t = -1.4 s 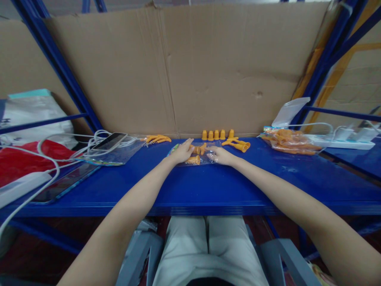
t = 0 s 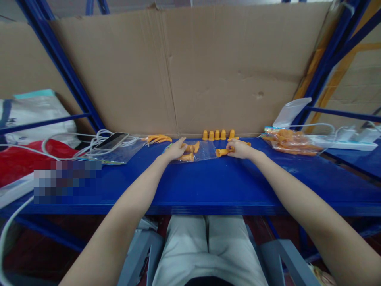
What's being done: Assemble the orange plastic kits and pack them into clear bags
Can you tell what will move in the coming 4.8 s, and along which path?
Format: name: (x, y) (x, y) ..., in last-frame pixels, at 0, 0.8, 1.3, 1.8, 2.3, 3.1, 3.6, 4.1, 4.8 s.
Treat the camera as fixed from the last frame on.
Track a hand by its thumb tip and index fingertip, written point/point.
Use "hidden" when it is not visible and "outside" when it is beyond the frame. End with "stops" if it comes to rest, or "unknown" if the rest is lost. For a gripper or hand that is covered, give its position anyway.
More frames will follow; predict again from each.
orange plastic chicken foot: (225, 152) (228, 143) (218, 146) (210, 148) (197, 148) hidden hidden hidden hidden
orange plastic chicken foot: (243, 143) (243, 143) (243, 143) (243, 143) (243, 143) (243, 143) (243, 143) (237, 140) (233, 143)
left hand: (186, 145)/(186, 138) (202, 148)/(210, 152) (203, 143)/(206, 148) (207, 143)/(212, 146) (180, 136)/(180, 135) (181, 139)/(183, 141) (180, 142)/(182, 141) stops
right hand: (229, 153)/(225, 151) (234, 145)/(234, 145) (221, 148)/(219, 149) (210, 149)/(209, 151) (205, 151)/(204, 152) (211, 153)/(209, 151) (213, 152)/(210, 152) (238, 143)/(238, 143) (236, 146)/(233, 143)

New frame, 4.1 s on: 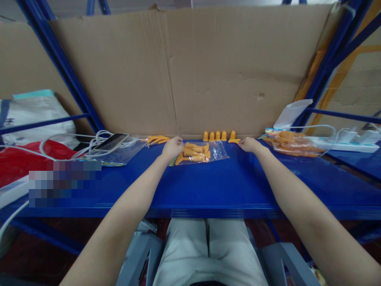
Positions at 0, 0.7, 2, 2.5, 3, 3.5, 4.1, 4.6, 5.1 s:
orange plastic chicken foot: (238, 141) (234, 145) (213, 151) (210, 152) hidden hidden hidden hidden hidden
left hand: (180, 144)/(183, 141) (179, 144)/(182, 141) (182, 147)/(186, 148) (185, 148)/(186, 148) (199, 151)/(201, 147) (199, 146)/(201, 147) (194, 141)/(195, 142) (186, 145)/(184, 148) (188, 147)/(183, 147)
right hand: (239, 144)/(239, 144) (237, 148)/(234, 145) (214, 154)/(214, 155) (209, 153)/(208, 152) (210, 154)/(207, 152) (212, 151)/(207, 145) (213, 152)/(206, 145) (213, 158)/(207, 152) (211, 156)/(205, 151)

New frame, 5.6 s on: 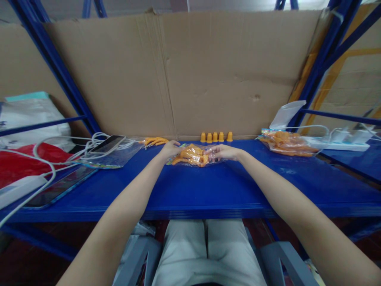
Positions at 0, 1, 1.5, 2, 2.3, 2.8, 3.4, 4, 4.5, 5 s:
clear plastic bag with colorful header: (193, 156) (195, 156) (199, 158) (207, 164) (207, 164) (207, 161) (205, 163) (206, 165) stops
left hand: (186, 149)/(181, 146) (185, 150)/(182, 146) (192, 155)/(189, 147) (191, 149)/(189, 153) (194, 149)/(194, 149) (199, 148)/(194, 148) (194, 150)/(191, 147) (194, 152)/(192, 149) (192, 154)/(192, 151) (188, 155)/(192, 157)
right hand: (209, 158)/(202, 154) (207, 147)/(212, 155) (215, 144)/(216, 147) (216, 142)/(220, 148) (217, 148)/(219, 149) (214, 145)/(217, 146) (213, 148)/(213, 146) (217, 150)/(216, 148) (218, 151)/(218, 149) (220, 151)/(219, 150)

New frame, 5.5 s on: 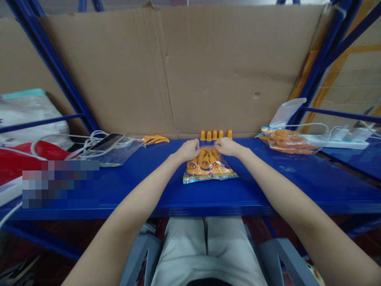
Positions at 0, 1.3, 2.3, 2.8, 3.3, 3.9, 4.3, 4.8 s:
clear plastic bag with colorful header: (208, 164) (208, 160) stops
left hand: (198, 150)/(199, 148) (202, 148)/(205, 147) (202, 148)/(206, 146) (202, 148)/(206, 146) (201, 145)/(205, 144) (200, 145)/(200, 145) stops
right hand: (216, 145)/(214, 151) (211, 147)/(208, 151) (216, 144)/(213, 148) (211, 146)/(207, 145) (211, 143)/(209, 143) (207, 145)/(204, 145) (207, 147)/(205, 148) (205, 147)/(204, 149)

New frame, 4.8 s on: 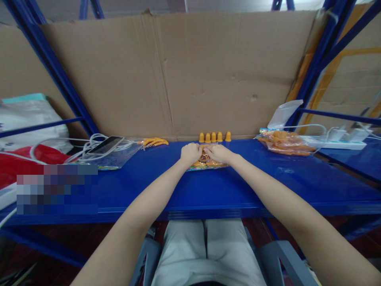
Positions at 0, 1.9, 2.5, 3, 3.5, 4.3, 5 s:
clear plastic bag with colorful header: (206, 159) (206, 158) (203, 162) (202, 164) (199, 163) (200, 162) (204, 161)
left hand: (198, 147)/(198, 150) (198, 149)/(196, 151) (200, 151)/(197, 156) (201, 150)/(196, 157) (201, 147)/(204, 144) (209, 151)/(211, 144) (203, 151)/(209, 152)
right hand: (204, 149)/(204, 152) (214, 144)/(216, 150) (211, 147)/(217, 155) (209, 150)/(211, 157) (206, 148)/(207, 150) (208, 145)/(206, 152) (207, 147)/(204, 149)

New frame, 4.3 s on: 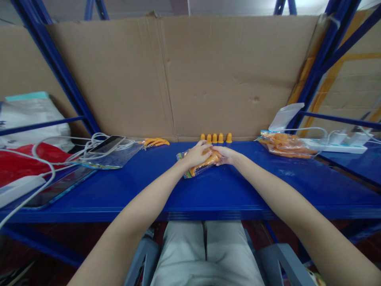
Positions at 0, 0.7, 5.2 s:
left hand: (210, 152)/(212, 145) (204, 152)/(210, 153) (205, 156)/(210, 155)

